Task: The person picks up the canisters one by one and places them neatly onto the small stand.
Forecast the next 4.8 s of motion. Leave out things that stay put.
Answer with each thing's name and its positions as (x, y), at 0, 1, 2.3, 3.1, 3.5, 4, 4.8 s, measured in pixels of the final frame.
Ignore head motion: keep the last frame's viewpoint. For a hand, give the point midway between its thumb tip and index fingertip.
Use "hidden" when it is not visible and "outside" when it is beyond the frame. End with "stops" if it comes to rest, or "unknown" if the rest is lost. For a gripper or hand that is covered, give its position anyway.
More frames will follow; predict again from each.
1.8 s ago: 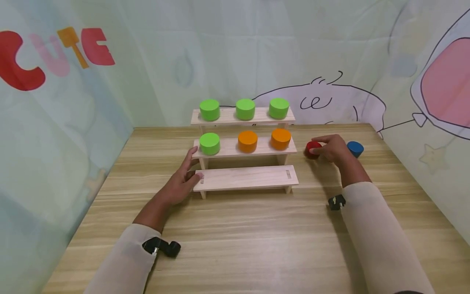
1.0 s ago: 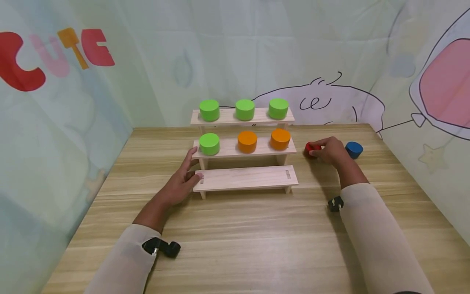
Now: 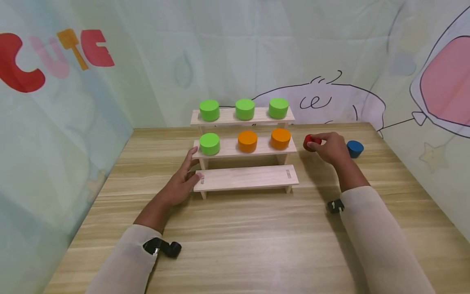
red round canister: (311, 143) (318, 127) (279, 139) (221, 168) (213, 173) stops
right hand: (300, 140) (304, 123) (264, 140) (211, 168) (200, 172) stops

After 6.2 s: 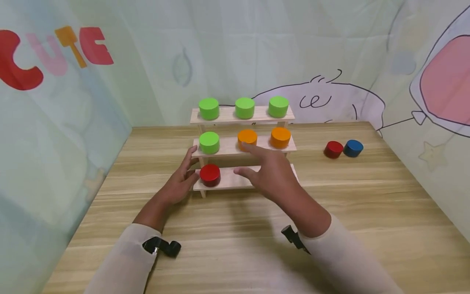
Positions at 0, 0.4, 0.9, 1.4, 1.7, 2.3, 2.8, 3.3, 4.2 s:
right hand: (229, 158) (254, 149) (289, 125) (316, 119) (319, 122) (318, 136) (318, 143) (321, 147) (321, 141)

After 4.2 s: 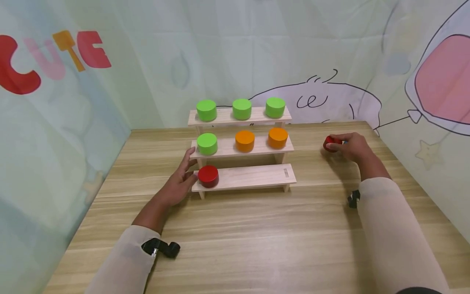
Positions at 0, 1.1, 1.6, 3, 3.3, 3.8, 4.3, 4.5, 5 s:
red round canister: (332, 144) (321, 131) (305, 131) (253, 155) (250, 161) (247, 169) stops
right hand: (318, 141) (307, 127) (292, 125) (241, 154) (237, 159) (234, 168) stops

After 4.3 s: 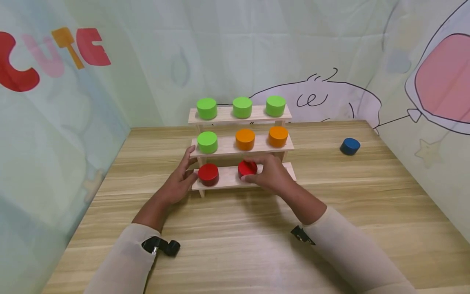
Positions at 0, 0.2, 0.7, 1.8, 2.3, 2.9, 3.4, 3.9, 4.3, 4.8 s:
right hand: (235, 168) (234, 170) (236, 169) (284, 158) (311, 151) (327, 142) (339, 144) (339, 145) (339, 144) (338, 140)

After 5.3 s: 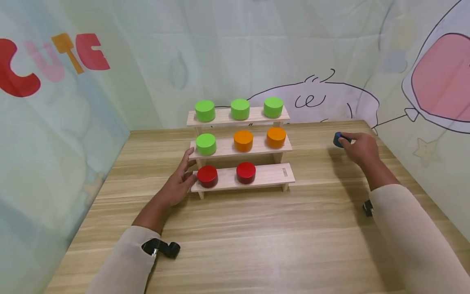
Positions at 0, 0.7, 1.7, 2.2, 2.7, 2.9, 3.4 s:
blue round canister: (342, 140) (325, 137) (306, 139) (293, 150) (281, 164) (280, 165) (281, 168)
right hand: (330, 136) (314, 135) (297, 142) (283, 151) (272, 164) (272, 166) (273, 170)

